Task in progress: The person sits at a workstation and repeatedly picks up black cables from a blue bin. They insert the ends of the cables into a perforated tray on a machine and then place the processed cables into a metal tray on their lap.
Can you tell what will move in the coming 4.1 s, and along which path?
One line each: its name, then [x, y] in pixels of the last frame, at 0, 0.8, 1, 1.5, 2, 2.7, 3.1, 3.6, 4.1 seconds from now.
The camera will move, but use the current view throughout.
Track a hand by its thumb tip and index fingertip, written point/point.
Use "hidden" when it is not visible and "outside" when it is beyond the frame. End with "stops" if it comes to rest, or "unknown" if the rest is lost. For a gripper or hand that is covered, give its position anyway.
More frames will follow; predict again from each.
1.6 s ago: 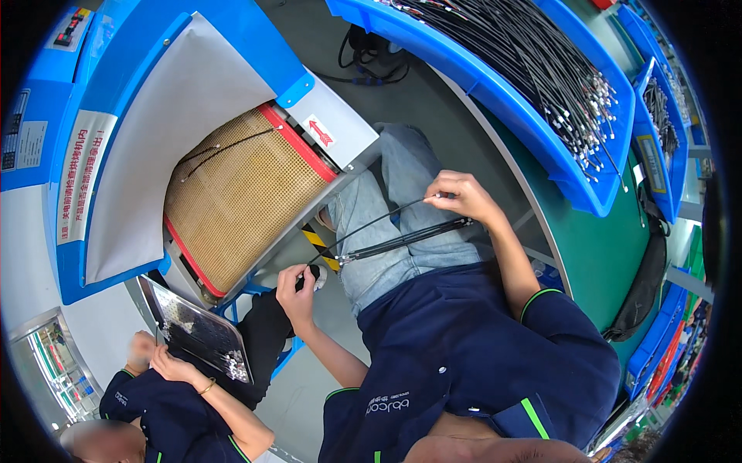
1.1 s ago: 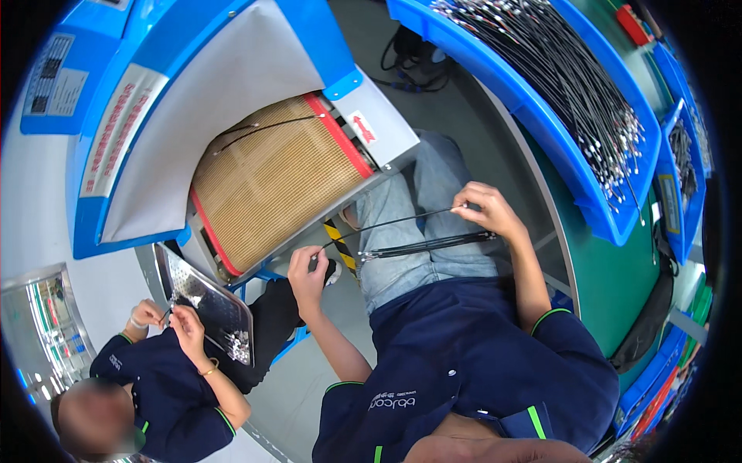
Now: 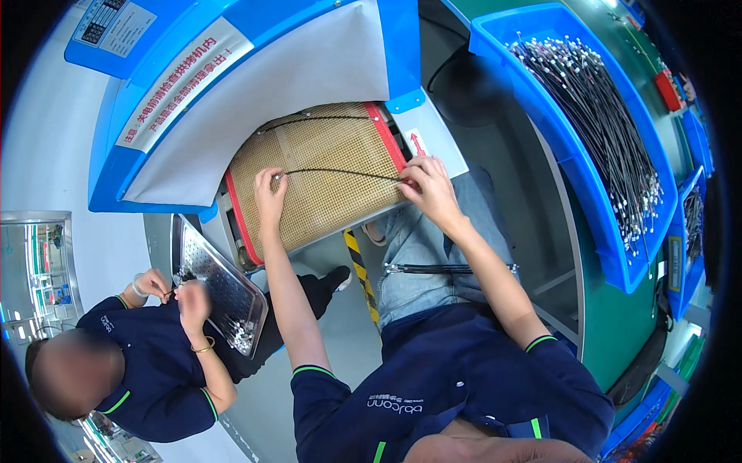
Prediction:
black cable with metal ends: [340, 171] [371, 160] stops
black cable with metal ends: hidden [434, 266] [434, 258] [436, 249] [441, 241] [479, 236] [485, 235] [490, 240] [483, 242]
left hand: [285, 178]/[278, 171] [389, 260]/[389, 248] [394, 262]/[394, 249] [384, 262]/[384, 257] [376, 263]/[377, 258] [422, 259]/[419, 254] [427, 262]/[423, 258] [423, 260]/[421, 254] [421, 260]/[421, 253]
right hand: [405, 186]/[408, 179] [454, 269]/[456, 262] [455, 261]/[458, 258] [479, 253]/[474, 242] [492, 241]/[489, 231] [438, 259]/[430, 251] [437, 261]/[437, 255] [437, 262]/[435, 255] [440, 258]/[440, 251]

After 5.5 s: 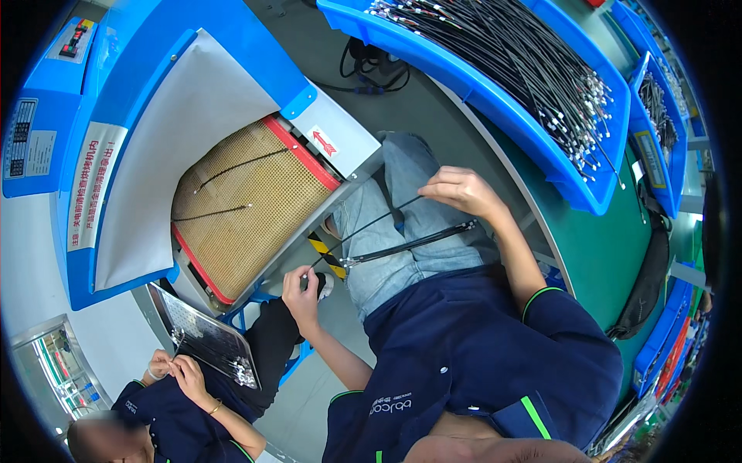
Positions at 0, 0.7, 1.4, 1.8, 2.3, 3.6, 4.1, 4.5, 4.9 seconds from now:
black cable with metal ends: [369, 225] [366, 231] [367, 232] [364, 238] [300, 229] [238, 200] stops
black cable with metal ends: hidden hidden hidden hidden hidden hidden [385, 242] [386, 229] [381, 226]
left hand: [310, 271]/[306, 270] [308, 273]/[304, 272] [307, 274]/[303, 272] [304, 277]/[299, 275] [264, 253]/[259, 252] [239, 238]/[235, 232] [341, 254]/[339, 242] [333, 262]/[333, 257] [330, 262]/[331, 258]
right hand: [431, 200]/[427, 193] [428, 206]/[430, 198] [428, 209]/[432, 201] [429, 215]/[432, 210] [389, 197]/[390, 192] [413, 243]/[411, 234] [418, 238]/[417, 232] [432, 217]/[424, 209] [430, 206]/[422, 200]

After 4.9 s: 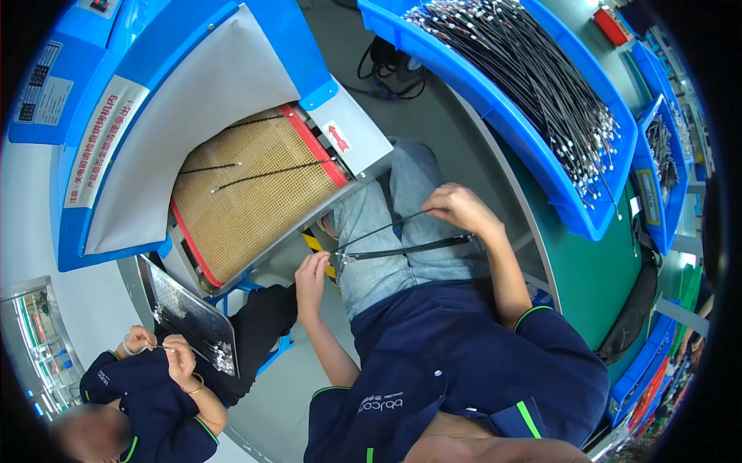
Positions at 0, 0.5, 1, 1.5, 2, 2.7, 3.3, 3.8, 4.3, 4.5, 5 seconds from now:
black cable with metal ends: [380, 228] [426, 202] [425, 202] [419, 213] [414, 213] [367, 221] [366, 220] [366, 224] [366, 228] [367, 228] [341, 220]
left hand: [325, 257]/[326, 254] [367, 243]/[367, 238] [372, 244]/[371, 241] [365, 243]/[360, 237] [362, 245]/[360, 240] [311, 257]/[306, 255] [301, 261]/[297, 259] [299, 262]/[296, 260] [299, 265]/[295, 263] [297, 265]/[293, 263] [277, 249]/[274, 247]
right hand: [431, 214]/[425, 208] [382, 236]/[373, 231] [383, 239]/[377, 235] [380, 240]/[375, 236] [383, 237]/[382, 230] [431, 211]/[428, 202] [432, 205]/[428, 196] [429, 210]/[430, 202] [427, 215]/[433, 209] [428, 218]/[431, 211] [414, 209]/[416, 204]

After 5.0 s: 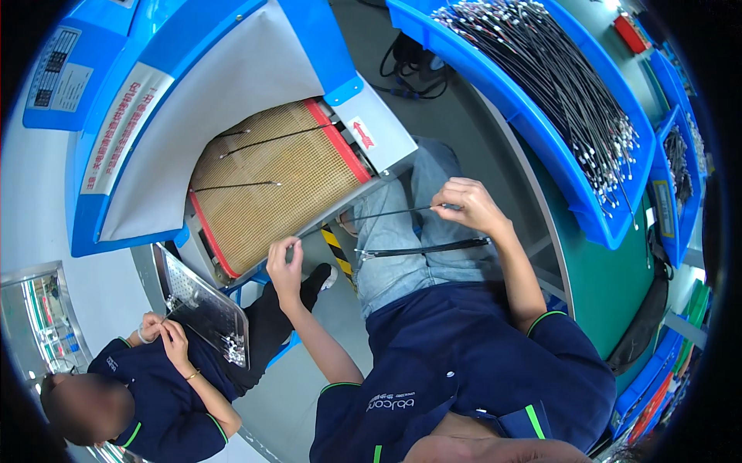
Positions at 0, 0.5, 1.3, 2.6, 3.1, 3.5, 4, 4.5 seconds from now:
black cable with metal ends: [365, 216] [292, 173] [292, 151] stops
black cable with metal ends: hidden hidden hidden [434, 230] [437, 224] [436, 224] [433, 225] [396, 219]
left hand: [296, 243]/[293, 240] [244, 182]/[240, 179] [276, 204]/[270, 193] [373, 251]/[371, 245] [382, 247]/[378, 242] [380, 250]/[376, 245] [373, 253]/[371, 248] [329, 261]/[326, 258]
right hand: [435, 209]/[438, 204] [367, 185]/[368, 179] [414, 229]/[413, 219] [428, 237]/[426, 231] [420, 236]/[417, 231] [421, 235]/[417, 229] [421, 235]/[419, 229] [458, 207]/[454, 199]

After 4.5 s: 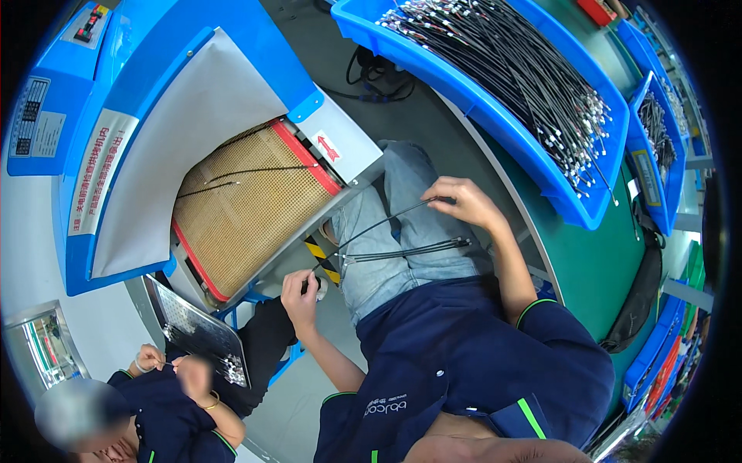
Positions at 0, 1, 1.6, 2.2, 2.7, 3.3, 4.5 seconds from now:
black cable with metal ends: [371, 227] [364, 233] [362, 237] [357, 229] [276, 179] [269, 191] [254, 176]
left hand: [311, 276]/[308, 272] [302, 278]/[298, 275] [299, 279]/[296, 277] [290, 261]/[286, 259] [226, 186]/[222, 182] [218, 194]/[214, 184] [350, 263]/[345, 249]
right hand: [431, 207]/[426, 200] [428, 210]/[426, 205] [425, 215]/[426, 210] [425, 212]/[424, 206] [370, 188]/[371, 183] [331, 201]/[329, 189] [413, 253]/[411, 249]

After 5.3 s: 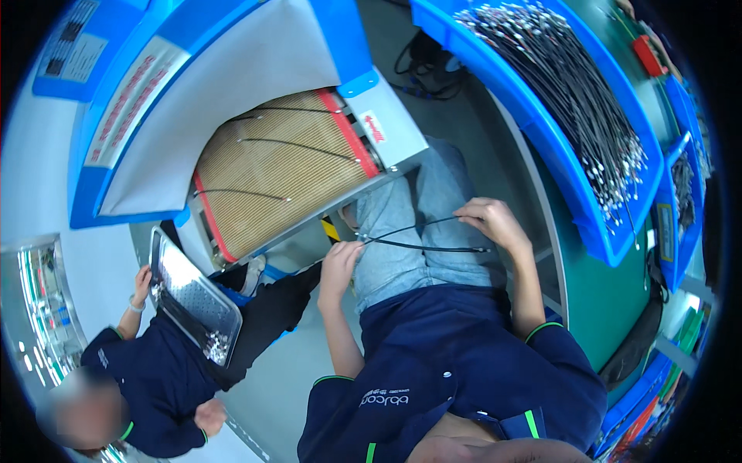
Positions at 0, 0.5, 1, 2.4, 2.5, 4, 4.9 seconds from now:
black cable with metal ends: [412, 226] [415, 226] [410, 211] [454, 214] [453, 215] [402, 214] [367, 215]
left hand: [359, 251]/[360, 245] [377, 247]/[381, 242] [385, 245]/[390, 241] [399, 240]/[395, 234] [400, 242]/[397, 236] [363, 226]/[356, 215] [337, 223]/[339, 216]
right hand: [465, 220]/[460, 212] [470, 215]/[467, 206] [464, 215]/[460, 206] [413, 238]/[405, 229] [413, 238]/[406, 229] [440, 217]/[439, 212] [428, 217]/[429, 209]

